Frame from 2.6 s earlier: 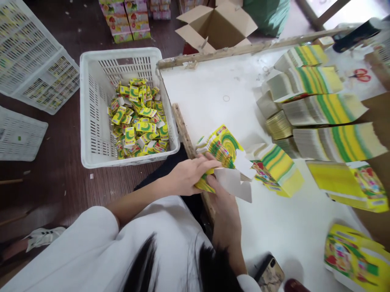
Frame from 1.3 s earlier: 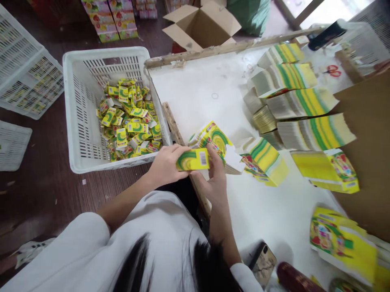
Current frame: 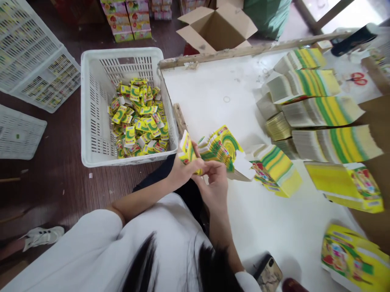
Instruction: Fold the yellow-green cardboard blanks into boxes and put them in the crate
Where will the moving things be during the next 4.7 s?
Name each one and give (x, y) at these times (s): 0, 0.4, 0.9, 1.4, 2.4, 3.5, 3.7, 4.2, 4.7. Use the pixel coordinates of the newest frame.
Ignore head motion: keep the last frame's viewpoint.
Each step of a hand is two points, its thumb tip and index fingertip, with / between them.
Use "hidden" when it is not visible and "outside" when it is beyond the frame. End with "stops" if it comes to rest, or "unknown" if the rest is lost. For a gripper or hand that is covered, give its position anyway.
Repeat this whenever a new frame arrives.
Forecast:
yellow-green cardboard box: (191, 154) (201, 160) (206, 168) (206, 172) (177, 131) hidden hidden hidden hidden
yellow-green cardboard box: hidden hidden hidden hidden (227, 148) (186, 156) (191, 154) (193, 158) (212, 161)
left hand: (201, 159)/(200, 152) (201, 159)/(200, 155) (204, 183)/(206, 161) (206, 183)/(212, 162) (179, 150)/(174, 128) (194, 155)/(198, 158) (199, 158)/(199, 152) (184, 147)/(194, 149) (217, 189)/(210, 141)
right hand: (194, 174)/(204, 168) (216, 171)/(216, 173) (217, 175)/(236, 160) (207, 180)/(214, 151) (220, 163)/(234, 150) (188, 179)/(196, 179) (187, 176)/(198, 168) (189, 172)/(194, 165) (228, 172)/(223, 165)

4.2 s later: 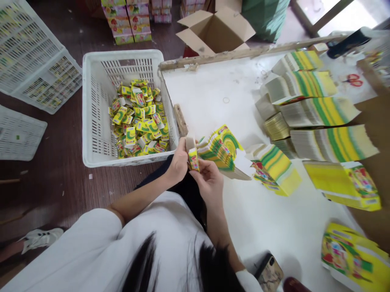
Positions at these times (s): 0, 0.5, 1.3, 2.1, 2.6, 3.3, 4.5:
yellow-green cardboard box: (193, 157) (212, 160) (210, 177) (203, 169) (202, 161) hidden hidden
yellow-green cardboard box: hidden hidden hidden hidden hidden (223, 152) (207, 160)
left hand: (185, 146)/(194, 149) (217, 186)/(211, 140) (207, 185)/(214, 170) (201, 177)/(203, 160) (199, 169)/(202, 152) (189, 154)/(189, 142) (204, 159)/(200, 157)
right hand: (190, 171)/(194, 164) (228, 170)/(223, 163) (218, 173)/(213, 150) (206, 179)/(201, 170) (205, 168)/(210, 151) (225, 164)/(232, 159) (206, 174)/(211, 175)

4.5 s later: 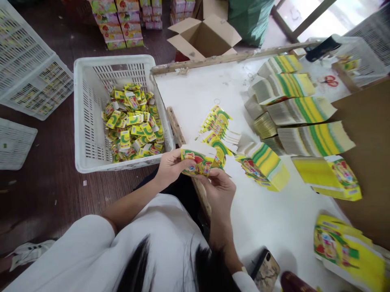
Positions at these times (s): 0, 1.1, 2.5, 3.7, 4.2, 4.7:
yellow-green cardboard box: (201, 161) (205, 179) (171, 136) hidden hidden hidden
yellow-green cardboard box: hidden hidden hidden (183, 154) (208, 147) (198, 159)
left hand: (198, 160)/(194, 158) (202, 185)/(213, 169) (175, 153)/(174, 128) (183, 147)/(186, 150) (187, 154)/(182, 134) (198, 173)/(201, 151)
right hand: (201, 175)/(206, 175) (215, 176)/(213, 153) (215, 169)/(226, 155) (182, 170)/(187, 160) (218, 159)/(213, 153) unknown

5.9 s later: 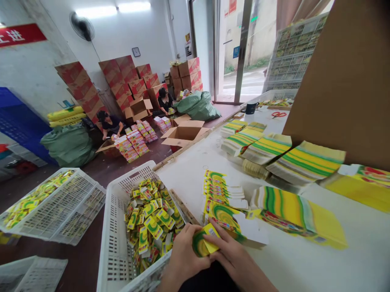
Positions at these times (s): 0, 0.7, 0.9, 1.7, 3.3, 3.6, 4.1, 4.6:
yellow-green cardboard box: (206, 241) (160, 217) hidden hidden hidden hidden hidden hidden
yellow-green cardboard box: (224, 217) (224, 217) (224, 217) (223, 220) (194, 231) (186, 238) (206, 226) (204, 238)
left hand: (213, 258)/(204, 234) (168, 231)/(159, 210) (176, 233)/(170, 214) (202, 247)/(200, 230) (190, 237)/(191, 223) (183, 239)/(185, 223) (182, 225)/(180, 216) (213, 252)/(202, 225)
right hand: (213, 248)/(203, 237) (235, 222)/(233, 213) (241, 221)/(238, 218) (236, 226)/(235, 220) (201, 248)/(199, 233) (192, 258)/(188, 246) (210, 233)/(206, 229) (217, 236)/(226, 209)

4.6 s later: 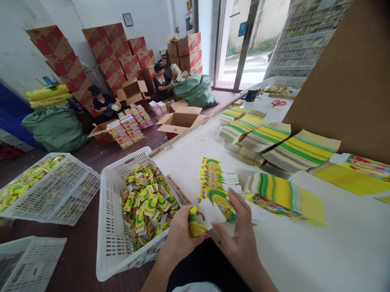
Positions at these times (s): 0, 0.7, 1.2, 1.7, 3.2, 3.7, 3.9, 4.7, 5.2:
yellow-green cardboard box: (201, 221) (200, 227) (198, 228) (200, 230) hidden hidden hidden hidden hidden
yellow-green cardboard box: hidden hidden hidden (221, 200) (187, 210) (193, 204) (193, 213) (204, 226) (198, 226)
left hand: (208, 232)/(198, 209) (208, 240)/(197, 207) (202, 241)/(200, 214) (202, 241)/(202, 213) (185, 214)/(189, 207) (178, 214)/(163, 198) (201, 236)/(185, 198) (212, 234)/(202, 206) (206, 236)/(200, 207)
right hand: (214, 218)/(225, 194) (200, 232)/(188, 215) (206, 239)/(191, 230) (205, 241)/(194, 234) (193, 229)/(196, 214) (210, 214)/(205, 208) (204, 220)/(194, 220) (202, 218)/(194, 206) (199, 233)/(190, 210)

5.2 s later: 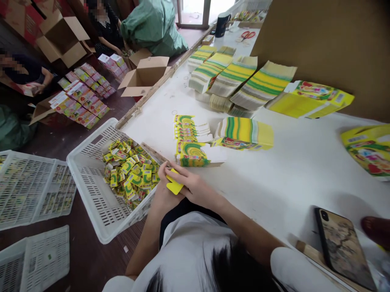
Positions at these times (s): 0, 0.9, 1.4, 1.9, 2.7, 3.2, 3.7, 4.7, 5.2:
yellow-green cardboard box: (174, 182) (147, 169) hidden hidden hidden hidden hidden hidden hidden
yellow-green cardboard box: (194, 152) (194, 152) (189, 152) (161, 172) (160, 176) (168, 170) (167, 173) (184, 180) (178, 175)
left hand: (183, 186)/(174, 166) (160, 176)/(141, 163) (182, 183)/(175, 167) (156, 173)/(161, 157) (148, 174)/(158, 165) (164, 173)/(163, 166) unknown
right hand: (176, 186)/(163, 171) (190, 164)/(191, 148) (199, 162)/(197, 150) (176, 177)/(175, 165) (172, 188)/(174, 165) (176, 179)/(175, 168) (179, 178)/(168, 180) (182, 177)/(174, 159) (183, 179)/(174, 159)

